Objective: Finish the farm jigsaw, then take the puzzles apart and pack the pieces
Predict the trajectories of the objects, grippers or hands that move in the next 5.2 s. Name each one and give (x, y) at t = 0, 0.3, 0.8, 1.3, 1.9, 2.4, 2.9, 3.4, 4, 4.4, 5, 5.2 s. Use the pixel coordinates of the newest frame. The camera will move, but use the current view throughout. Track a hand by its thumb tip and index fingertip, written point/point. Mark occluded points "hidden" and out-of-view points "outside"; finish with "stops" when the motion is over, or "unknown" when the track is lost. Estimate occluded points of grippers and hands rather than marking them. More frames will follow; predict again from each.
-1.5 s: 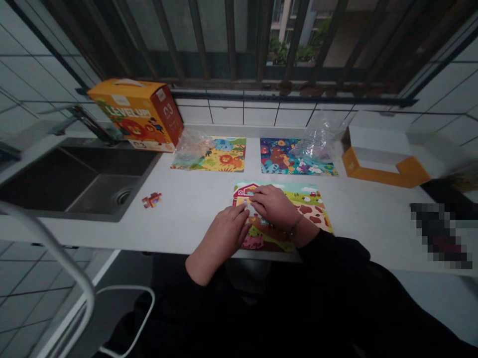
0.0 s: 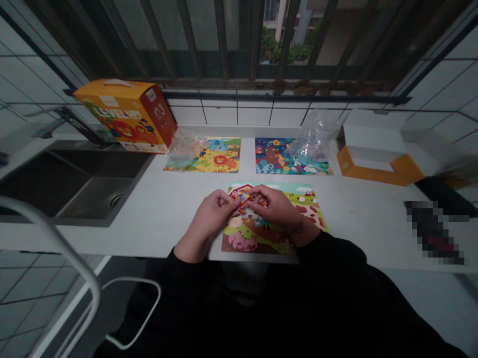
red jigsaw piece: (243, 200) (251, 199) (251, 205) (253, 206) (255, 207) hidden hidden hidden hidden hidden hidden hidden
left hand: (243, 200)/(232, 205) (235, 200)/(234, 203) (237, 216)/(238, 215) (237, 218)/(240, 213) (237, 218)/(240, 213) (237, 216)/(239, 215) (256, 222)/(253, 202) (258, 221)/(253, 200) (249, 231)/(251, 214) (244, 234)/(248, 218) (232, 226)/(238, 216) (229, 229)/(235, 217)
right hand: (249, 204)/(247, 197) (254, 197)/(249, 192) (247, 206)/(247, 204) (247, 208)/(245, 208) (260, 193)/(259, 193) (252, 202)/(251, 200) (254, 205)/(251, 190) (291, 225)/(295, 205) (298, 231)/(303, 211) (298, 232)/(301, 214) (285, 229)/(290, 210) (286, 217)/(287, 209)

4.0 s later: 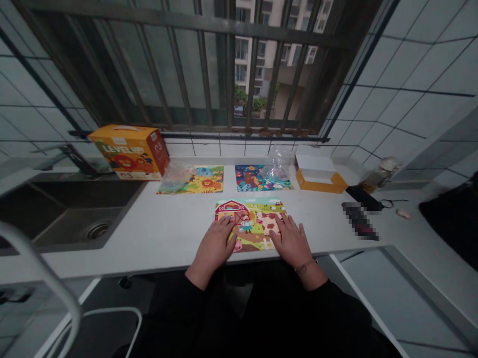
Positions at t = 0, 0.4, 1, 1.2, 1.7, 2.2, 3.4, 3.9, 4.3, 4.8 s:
farm jigsaw puzzle: (250, 225) (250, 225) (250, 225) (250, 225) (250, 225) (250, 225) (250, 225) (241, 218) (242, 218) (241, 213)
left hand: (235, 235)/(236, 222) (232, 238)/(234, 226) (222, 233)/(226, 225) (219, 235)/(223, 226) (209, 197)/(205, 205) (209, 194)/(207, 201) (211, 195)/(207, 205) (220, 201)/(215, 197) (225, 201)/(224, 199) (224, 195)/(220, 192)
right hand: (273, 232)/(276, 217) (273, 233)/(275, 219) (263, 231)/(266, 217) (263, 222)/(264, 217) (260, 189)/(265, 196) (269, 189)/(271, 192) (268, 192)/(273, 192) (263, 195)/(265, 192) (258, 198)/(259, 194) (257, 190)/(259, 187)

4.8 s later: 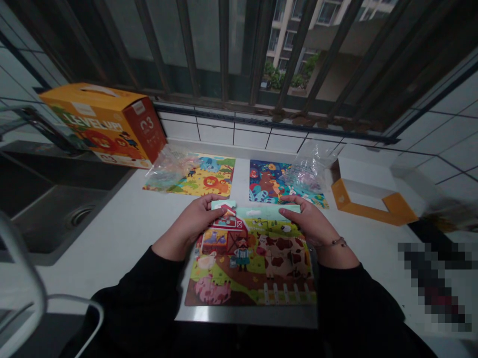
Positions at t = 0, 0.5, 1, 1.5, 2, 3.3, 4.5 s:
stack of jigsaw pieces: hidden hidden hidden hidden hidden (252, 210) (261, 217)
left hand: (229, 210)/(224, 201) (224, 210)/(222, 203) (224, 207)/(222, 199) (242, 211)/(241, 203) (245, 216)/(242, 205) (248, 206)/(243, 202) (242, 204)/(241, 198)
right hand: (279, 209)/(281, 201) (280, 210)/(282, 203) (266, 209)/(269, 204) (261, 208)/(264, 203) (264, 209)/(266, 203) (260, 213)/(260, 208) (255, 231)/(254, 207)

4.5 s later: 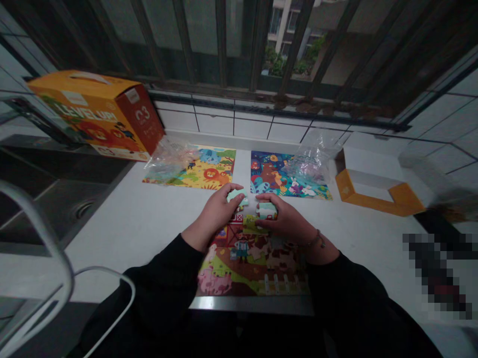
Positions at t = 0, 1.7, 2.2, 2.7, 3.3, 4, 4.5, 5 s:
stack of jigsaw pieces: (263, 209) (257, 203) (256, 201) (258, 200) (260, 198) (256, 200) (257, 205) (259, 204)
right hand: (256, 223)/(256, 199) (265, 207)/(266, 200) (261, 205)/(263, 202) (260, 204)/(266, 204) (265, 198)/(268, 206) (262, 204)/(267, 200) (254, 211)/(258, 207) (251, 210)/(252, 204)

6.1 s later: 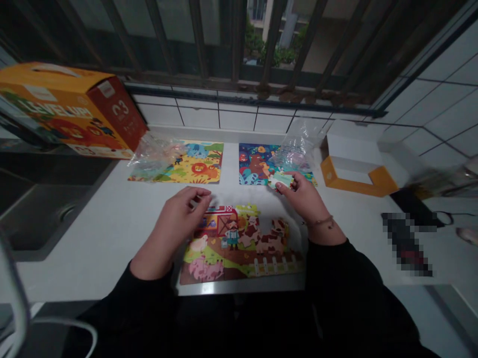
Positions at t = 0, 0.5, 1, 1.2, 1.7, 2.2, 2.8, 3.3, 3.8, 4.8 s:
stack of jigsaw pieces: (282, 181) (285, 224) (292, 221) (281, 230) (252, 226) (251, 228) (251, 226) (253, 227) (274, 224) (275, 251)
left hand: (212, 198)/(211, 197) (249, 238)/(249, 236) (252, 237)/(255, 231) (249, 232)/(254, 227) (250, 229)/(249, 216) (248, 236)/(254, 222) (243, 236)/(257, 220) (252, 234)/(256, 218) (235, 221)/(233, 207) (200, 224)/(195, 222)
right hand: (276, 186)/(281, 178) (283, 233)/(284, 226) (288, 229)/(292, 220) (277, 239)/(280, 225) (252, 235)/(250, 221) (275, 249)/(277, 236) (262, 237)/(262, 235) (255, 236)/(259, 221) (269, 230)/(272, 222) (269, 257)/(271, 245)

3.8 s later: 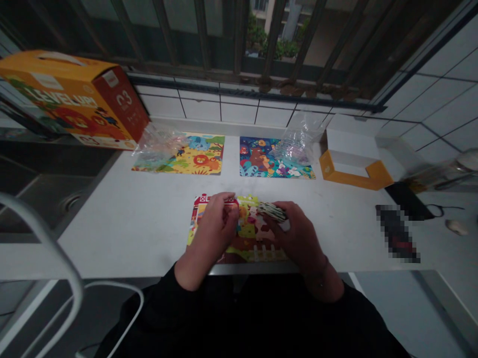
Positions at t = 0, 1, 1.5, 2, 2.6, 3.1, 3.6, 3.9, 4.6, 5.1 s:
stack of jigsaw pieces: (272, 212) (272, 238) (271, 238) (270, 239) (269, 239) (269, 238) (269, 239) (270, 238) hidden hidden
bunch of red barn jigsaw pieces: hidden (222, 204) (225, 202) (226, 201) (225, 198) (226, 195) (226, 187) (225, 199) (231, 187) (249, 188)
left hand: (235, 209)/(233, 197) (202, 212)/(196, 211) (217, 201)/(212, 200) (213, 203)/(205, 193) (218, 198)/(211, 200) (227, 196)/(224, 198) (233, 187)/(231, 188) (230, 200)/(228, 202) (238, 179)/(241, 184) (243, 179)/(247, 196)
right hand: (267, 218)/(270, 210) (266, 243)/(269, 232) (266, 244)/(268, 234) (265, 245)/(267, 235) (264, 246)/(267, 235) (264, 246)/(266, 235) (264, 246)/(267, 235) (265, 245)/(268, 235) (262, 175)/(262, 172) (255, 184)/(253, 179)

